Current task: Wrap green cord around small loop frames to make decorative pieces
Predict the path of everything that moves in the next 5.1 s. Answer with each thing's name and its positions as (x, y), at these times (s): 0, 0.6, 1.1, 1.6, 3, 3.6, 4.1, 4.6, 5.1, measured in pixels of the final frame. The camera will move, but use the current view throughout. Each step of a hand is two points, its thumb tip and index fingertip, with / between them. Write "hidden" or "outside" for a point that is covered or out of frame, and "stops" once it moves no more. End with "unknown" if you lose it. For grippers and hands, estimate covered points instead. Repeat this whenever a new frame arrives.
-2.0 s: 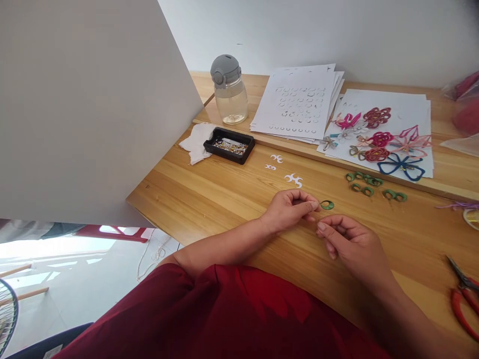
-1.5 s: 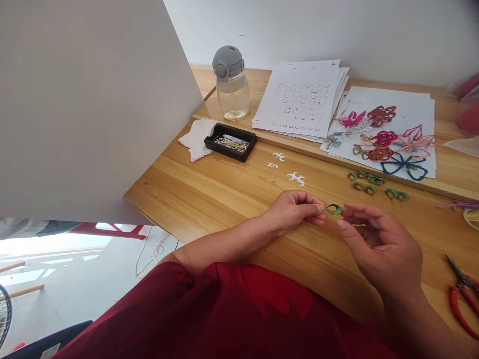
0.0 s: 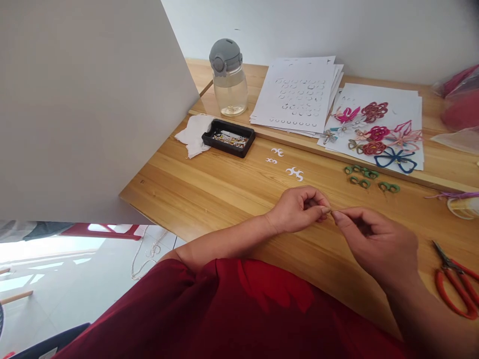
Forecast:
left hand: (335, 212)/(325, 209) (344, 216)/(325, 212) (331, 211)/(322, 209) (330, 213)/(325, 213) (327, 211)/(319, 210) (330, 213)/(323, 214) (339, 216)/(328, 211) (332, 211)/(329, 206) (341, 215)/(327, 204)
right hand: (334, 211)/(335, 217) (333, 214)/(333, 216) (324, 219)/(329, 205) (331, 215)/(337, 229) (329, 218)/(323, 208) (325, 213)/(326, 213) (330, 210)/(330, 211) (332, 215)/(332, 218) (334, 214)/(335, 216)

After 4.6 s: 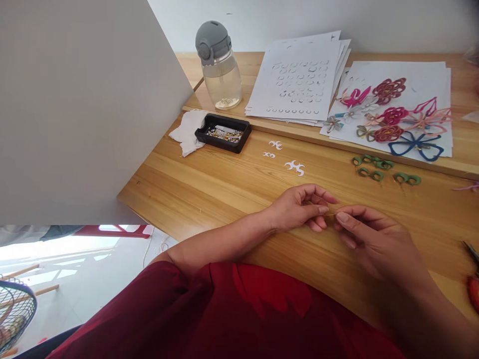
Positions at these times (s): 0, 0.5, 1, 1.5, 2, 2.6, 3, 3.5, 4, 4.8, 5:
green thread-wrapped loop piece on thin wire: (332, 213) (338, 211) (337, 219) (350, 214) (350, 214) (342, 217) (348, 216) (342, 214) (336, 216) (334, 198) (335, 204)
left hand: (336, 209)/(334, 203) (346, 214)/(331, 201) (354, 219)/(326, 203) (333, 206)/(326, 201) (346, 220)/(329, 203) (354, 227)/(332, 209) (349, 230)/(336, 209) (354, 224)/(339, 208) (345, 212)/(339, 208) (337, 192)/(320, 197) (341, 199)/(321, 202)
right hand: (336, 213)/(336, 217) (339, 212)/(341, 214) (337, 220)/(332, 219) (343, 214)/(343, 217) (348, 212)/(348, 213) (344, 210)/(345, 215) (351, 211)/(351, 212) (336, 213)/(338, 218) (338, 213)/(335, 215) (327, 220)/(324, 219) (340, 215)/(344, 197)

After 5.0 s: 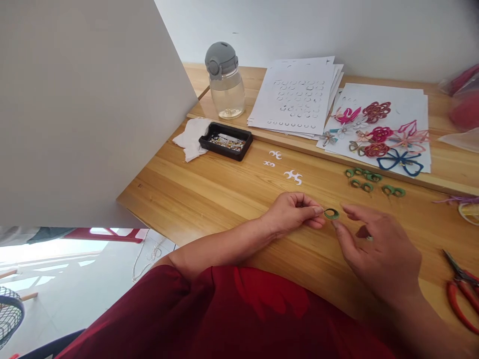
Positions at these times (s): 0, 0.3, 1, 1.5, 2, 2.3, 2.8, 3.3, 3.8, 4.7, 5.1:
green thread-wrapped loop piece on thin wire: (331, 212) (331, 220) (338, 232) (337, 224) (331, 228) (337, 227) (326, 224) (327, 219) (337, 216) (344, 231) (346, 229)
left hand: (336, 208)/(318, 210) (343, 218)/(322, 216) (352, 229)/(327, 224) (348, 224)/(325, 221) (350, 229)/(328, 225) (349, 226)/(324, 221) (339, 219)/(324, 219) (340, 218)/(323, 215) (347, 224)/(328, 212) (340, 225)/(332, 225) (340, 229)/(336, 229)
right hand: (335, 223)/(338, 207) (334, 224)/(332, 218) (336, 233)/(331, 223) (335, 226)/(336, 228) (332, 225)/(340, 245) (331, 232)/(334, 219) (329, 219)/(335, 233) (328, 216)/(325, 212) (341, 215)/(340, 215) (348, 234)/(348, 234) (349, 230)/(349, 230)

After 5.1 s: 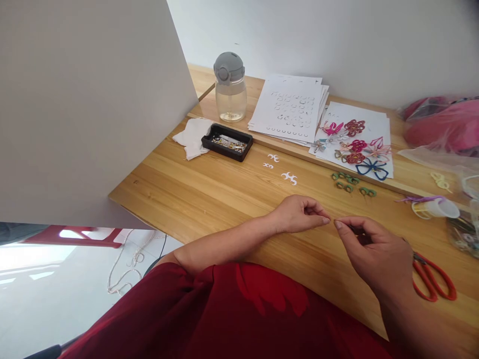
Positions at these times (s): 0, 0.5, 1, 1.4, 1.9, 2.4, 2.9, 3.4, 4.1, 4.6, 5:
green thread-wrapped loop piece on thin wire: (335, 221) (334, 220) (329, 221) (327, 224) (332, 225) (333, 219) (328, 211) (328, 213) (335, 215) (329, 220) (329, 214)
left hand: (331, 222)/(328, 222) (333, 221)/(332, 222) (326, 221)/(325, 222) (331, 220)/(322, 218) (327, 220)/(319, 218) (342, 222)/(327, 220) (336, 209)/(326, 205) (336, 210)/(328, 209) (332, 208)/(320, 209) stops
right hand: (338, 221)/(337, 223) (335, 222)/(335, 219) (331, 223)/(328, 221) (328, 229)/(328, 230) (333, 227)/(334, 229) (332, 216)/(334, 218) (328, 213)/(328, 216) (327, 215)/(326, 218) (325, 214)/(328, 219) (323, 220)/(324, 215) (323, 216)/(323, 220)

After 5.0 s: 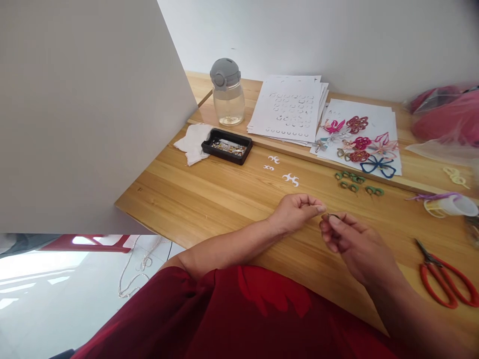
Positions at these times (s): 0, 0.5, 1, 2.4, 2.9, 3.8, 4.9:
green thread-wrapped loop piece on thin wire: (332, 216) (339, 218) (334, 219) (334, 224) (336, 226) (335, 227) (332, 228)
right hand: (326, 219)/(327, 222) (328, 219)/(332, 227) (325, 225)/(337, 208) (322, 225)/(330, 214) (330, 223)/(331, 219) (325, 229)/(328, 221) (332, 221)/(334, 233)

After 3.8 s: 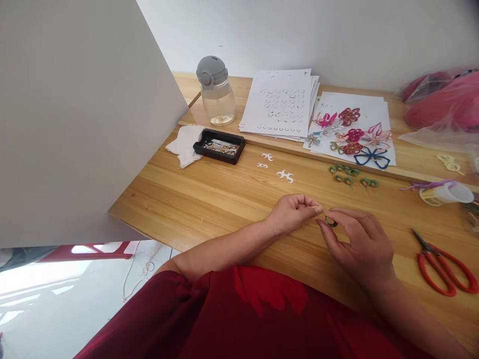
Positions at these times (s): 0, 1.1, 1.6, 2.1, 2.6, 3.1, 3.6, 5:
green thread-wrapped loop piece on thin wire: (330, 221) (327, 223) (328, 220) (337, 221) (385, 233) (400, 252) (395, 261) (396, 251)
left hand: (333, 207)/(317, 211) (336, 210)/(319, 213) (335, 211)/(319, 213) (337, 210)/(318, 218) (391, 236)/(356, 229) (422, 260)/(381, 243) (425, 277)/(377, 254) (401, 266)/(384, 234)
right hand: (321, 224)/(323, 216) (327, 216)/(329, 228) (328, 218)/(331, 227) (341, 221)/(337, 224) (376, 240)/(389, 229) (406, 265)/(417, 250) (374, 261)/(371, 249) (403, 270)/(390, 266)

